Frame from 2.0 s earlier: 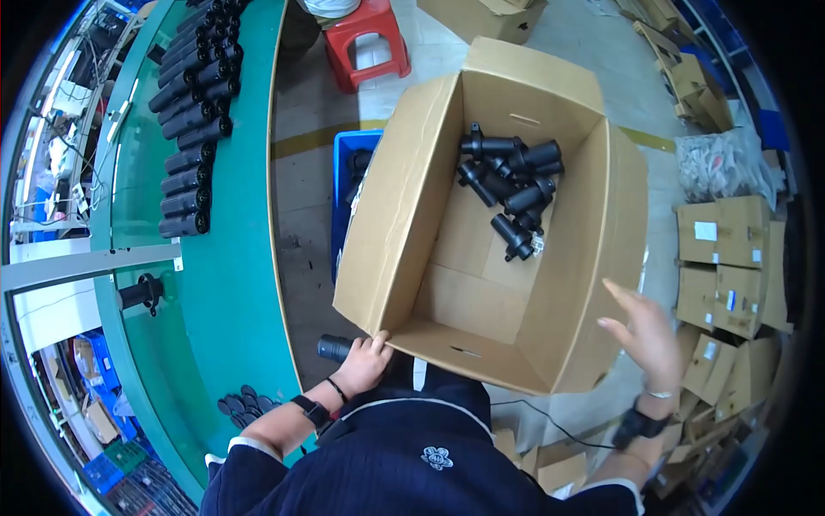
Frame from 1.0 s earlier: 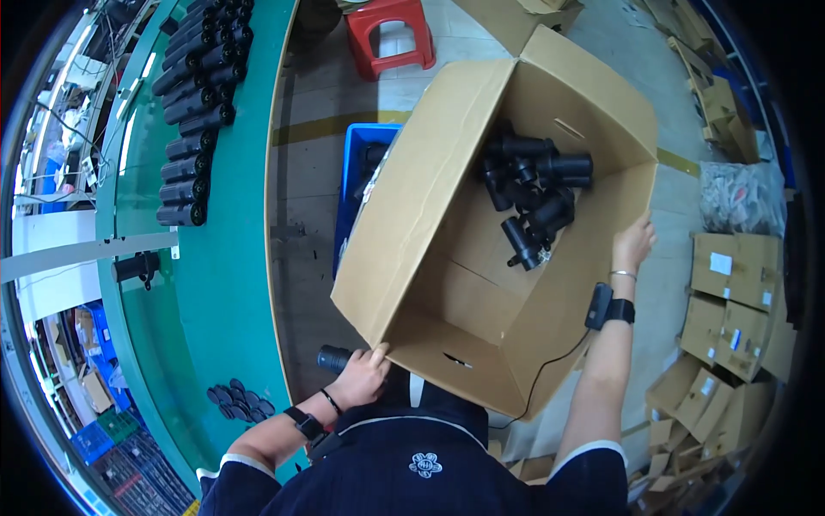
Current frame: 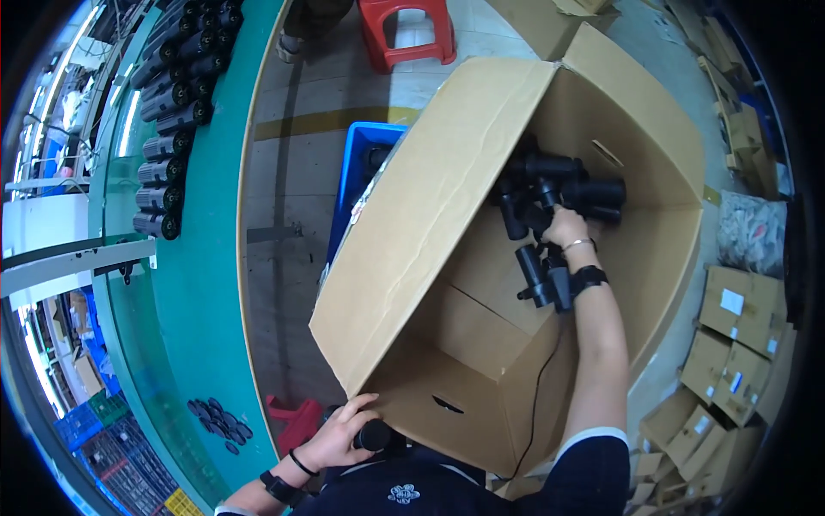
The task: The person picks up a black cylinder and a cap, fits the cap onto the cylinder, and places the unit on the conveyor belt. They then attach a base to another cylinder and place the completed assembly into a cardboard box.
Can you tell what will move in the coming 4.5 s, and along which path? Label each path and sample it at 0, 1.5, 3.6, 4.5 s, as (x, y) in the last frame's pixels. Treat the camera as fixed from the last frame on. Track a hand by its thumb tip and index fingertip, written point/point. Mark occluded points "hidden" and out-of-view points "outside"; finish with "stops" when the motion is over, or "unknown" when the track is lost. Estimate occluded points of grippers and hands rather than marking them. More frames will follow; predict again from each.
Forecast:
large open cardboard box: (503, 258) (231, 478) stops
black cylinder with cap: (371, 436) (244, 502) (242, 504) (217, 493)
black tube with flanged base: hidden outside (126, 404) (126, 404)
left hand: (377, 451)/(381, 417) (258, 509)/(234, 492) (243, 499)/(233, 497) (211, 490)/(209, 485)
right hand: (552, 229)/(557, 211) (160, 481)/(123, 439) (150, 435)/(147, 426) (143, 335)/(129, 316)

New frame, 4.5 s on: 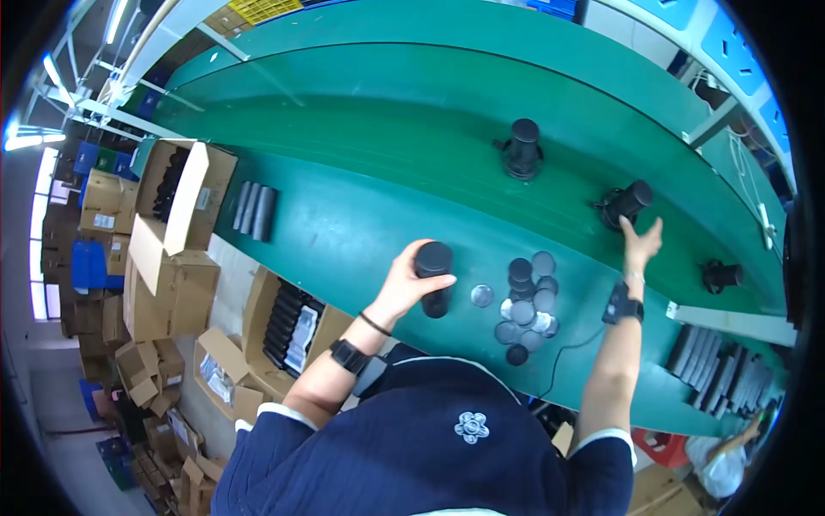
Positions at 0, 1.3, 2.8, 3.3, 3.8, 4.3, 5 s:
black cylinder with cap: (434, 275) (409, 293) (411, 288) (405, 288) (406, 290) (410, 290) (419, 292)
left hand: (449, 280)/(438, 246) (419, 298)/(422, 275) (419, 284)/(420, 272) (414, 282)/(419, 266) (415, 289)/(418, 273) (418, 290)/(419, 276) (423, 301)/(424, 279)
right hand: (629, 221)/(654, 220) (404, 302)/(421, 268) (410, 292)/(418, 260) (403, 291)/(417, 260) (407, 295)/(416, 262) (408, 297)/(418, 264) (414, 290)/(426, 268)

